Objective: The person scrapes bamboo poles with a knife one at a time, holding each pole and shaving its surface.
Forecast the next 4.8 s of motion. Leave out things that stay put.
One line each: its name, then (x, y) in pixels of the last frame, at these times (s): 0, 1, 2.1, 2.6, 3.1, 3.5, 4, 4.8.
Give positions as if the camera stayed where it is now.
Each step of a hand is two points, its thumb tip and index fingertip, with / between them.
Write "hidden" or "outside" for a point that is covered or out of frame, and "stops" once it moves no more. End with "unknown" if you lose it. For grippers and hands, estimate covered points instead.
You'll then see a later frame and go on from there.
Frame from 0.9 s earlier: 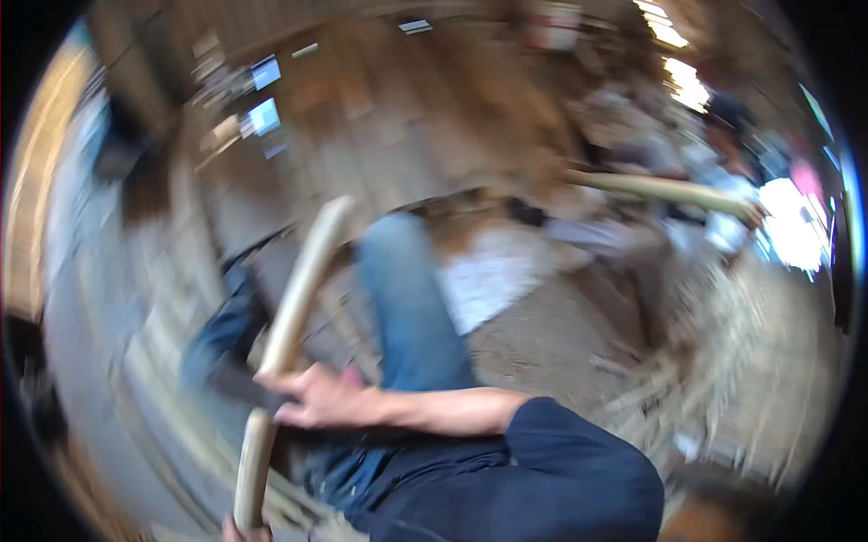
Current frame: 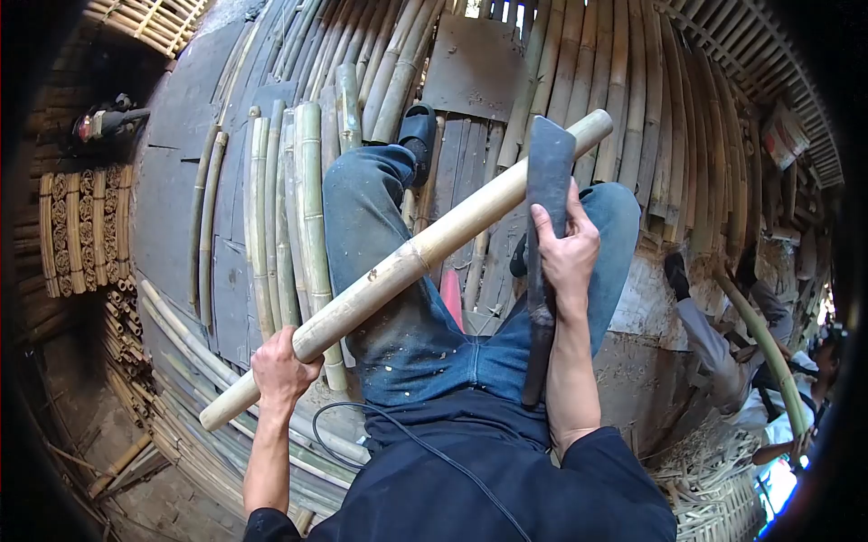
pale bamboo pole: (407, 266) (401, 262) (400, 259) (412, 245) (417, 244) (407, 244) (414, 240) (396, 244)
broad-bladed dark knife: (544, 251) (527, 243) (478, 247) (503, 243) (483, 236) (520, 229) (523, 225) (437, 239)
left hand: (315, 351)/(296, 335) (314, 351)/(295, 338) (312, 351)/(296, 330) (314, 351)/(305, 332) (308, 348)/(304, 330) (308, 354)/(307, 332) (303, 348)/(314, 329) (289, 353)/(306, 343)
right hand: (527, 211)/(552, 175) (505, 206)/(532, 166) (455, 238)/(474, 190) (474, 228)/(499, 179) (461, 232)/(486, 185) (490, 205)/(519, 162) (486, 204)/(513, 161) (432, 240)/(446, 189)

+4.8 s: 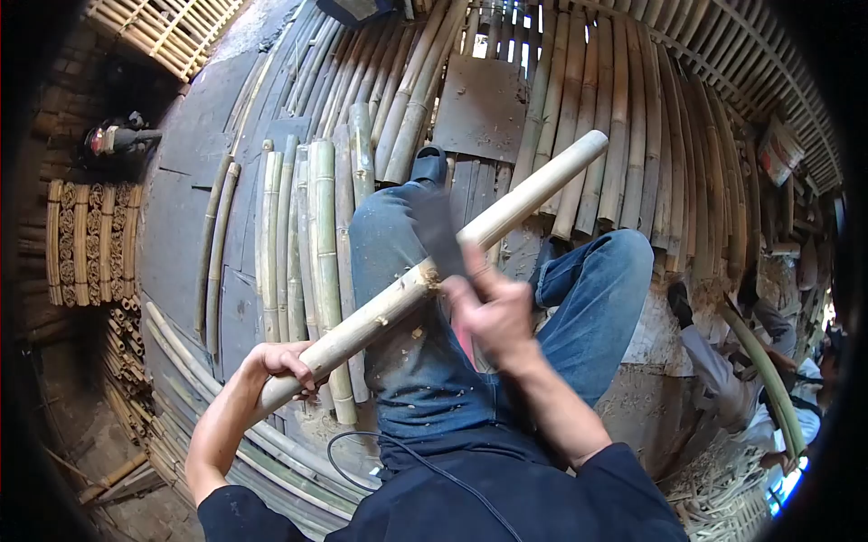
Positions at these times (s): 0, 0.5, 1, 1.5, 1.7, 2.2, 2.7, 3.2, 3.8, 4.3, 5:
broad-bladed dark knife: (458, 282) (516, 270) (538, 266) (519, 275) (434, 316) (471, 304) (458, 298) (505, 281) (439, 306) (502, 274) (493, 275)
left hand: (310, 386)/(325, 377) (306, 393)/(317, 388) (305, 395)/(317, 389) (308, 396)/(319, 394) (307, 400)/(323, 391) (302, 395)/(324, 384) (305, 393)/(331, 385) (308, 401)/(331, 394) (316, 401)/(334, 389) (321, 380)/(306, 347) (324, 370)/(313, 345)
right hand: (454, 283)/(467, 235) (495, 246)/(519, 207) (521, 231)/(543, 198) (489, 252)/(513, 209) (421, 304)/(438, 253) (455, 279)/(469, 234) (457, 282)/(468, 241) (474, 262)/(482, 228) (424, 310)/(426, 268) (481, 246)/(503, 202) (472, 268)/(488, 221)

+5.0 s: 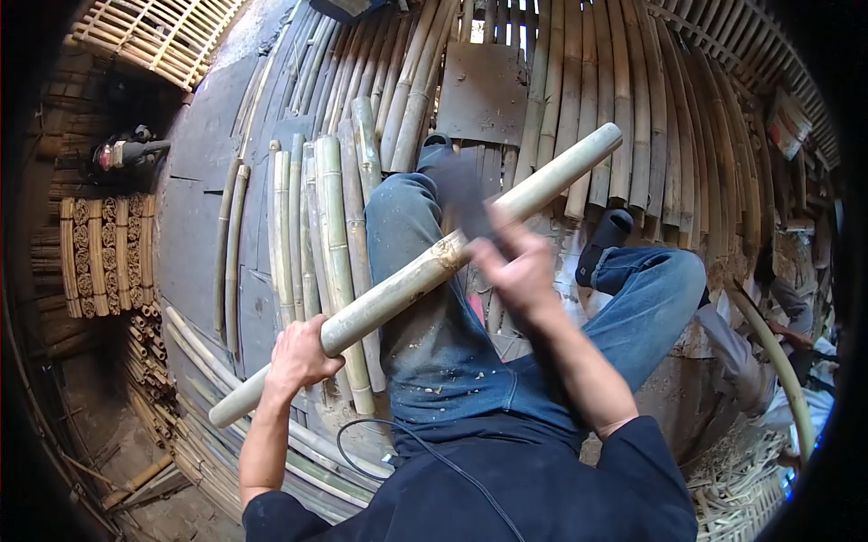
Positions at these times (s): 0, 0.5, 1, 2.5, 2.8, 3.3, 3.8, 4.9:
pale bamboo pole: (429, 267) (418, 264) (423, 272) (420, 269) (403, 287) (395, 285) (430, 266) (425, 270)
broad-bladed dark knife: (494, 257) (564, 237) (472, 275) (556, 225) (515, 241) (515, 236) (471, 265) (490, 257)
left hand: (335, 359)/(323, 335) (342, 361)/(330, 341) (345, 358)/(330, 340) (342, 362)/(336, 342) (340, 361)/(332, 336) (307, 355)/(281, 331) (266, 363)/(257, 360) (257, 359)/(245, 354)
right hand: (472, 251)/(486, 204) (546, 196)/(566, 162) (462, 267)/(469, 222) (541, 187)/(564, 156) (501, 212)/(519, 176) (500, 215)/(519, 178) (462, 249)/(476, 200) (470, 245)/(481, 200)

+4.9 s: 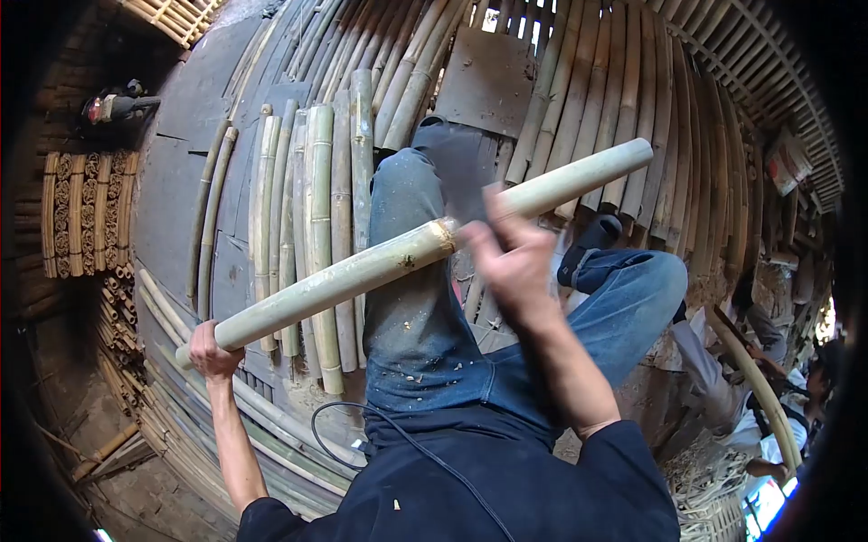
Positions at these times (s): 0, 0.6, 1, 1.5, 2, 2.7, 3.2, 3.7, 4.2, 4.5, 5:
pale bamboo pole: (410, 252) (413, 234) (402, 234) (402, 238) (401, 234) (391, 234) (403, 236) (409, 236) (413, 231) (403, 225) (405, 227)
broad-bladed dark knife: (488, 247) (470, 244) (561, 222) (468, 238) (427, 273) (550, 220) (441, 249) (387, 296) (382, 294) (546, 220) (455, 247)
left hand: (228, 332)/(217, 326) (242, 341)/(230, 336) (235, 343)/(226, 336) (238, 342)/(229, 334) (237, 347)/(228, 337) (226, 352)/(220, 334) (221, 340)/(215, 323) (224, 340)/(220, 322) (228, 343)/(224, 321) (232, 340)/(229, 319) (252, 323)/(244, 302)
right hand: (468, 232)/(486, 186) (466, 232)/(492, 183) (551, 184)/(580, 156) (464, 233)/(483, 185) (424, 270)/(435, 221) (542, 181)/(572, 154) (436, 249)/(450, 200) (389, 295)/(393, 243) (388, 292)/(389, 245) (530, 188)/(559, 151) (450, 245)/(467, 196)

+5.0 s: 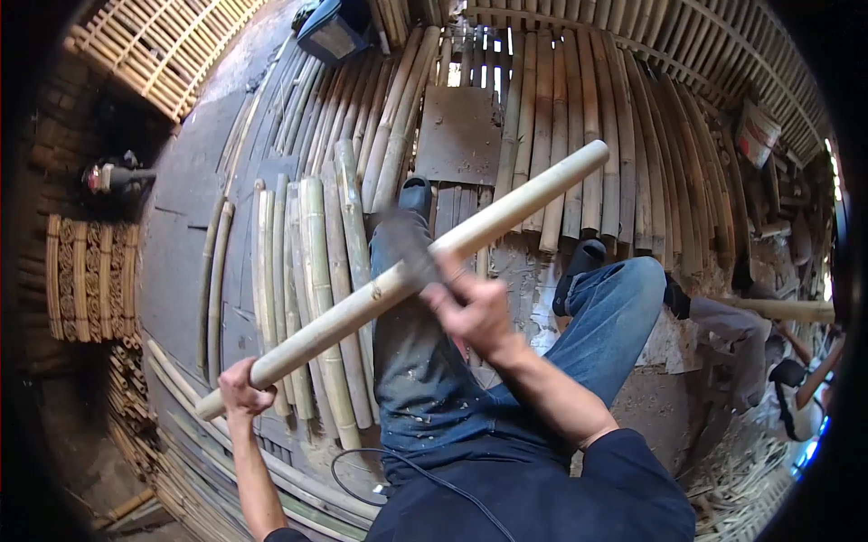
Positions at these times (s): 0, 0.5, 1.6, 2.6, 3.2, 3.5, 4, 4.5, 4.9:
pale bamboo pole: (397, 283) (394, 280) (398, 280) (391, 273) (392, 262) (393, 260) (379, 251) (291, 264) (323, 282)
broad-bladed dark knife: (437, 291) (438, 290) (411, 300) (488, 250) (528, 239) (520, 255) (530, 263) (527, 265) (521, 267)
left hand: (267, 380)/(258, 362) (263, 383)/(252, 373) (276, 383)/(269, 362) (293, 408)/(284, 387) (298, 419)/(314, 415) (312, 433)/(332, 429) (335, 422)/(342, 404) (320, 313)/(307, 316) (348, 346)/(332, 354)
right hand: (432, 291)/(440, 246) (426, 291)/(437, 243) (412, 305)/(412, 258) (465, 236)/(483, 193) (523, 196)/(548, 175) (516, 222)/(537, 202) (526, 223)/(547, 208) (524, 227)/(538, 208) (513, 229)/(529, 212)

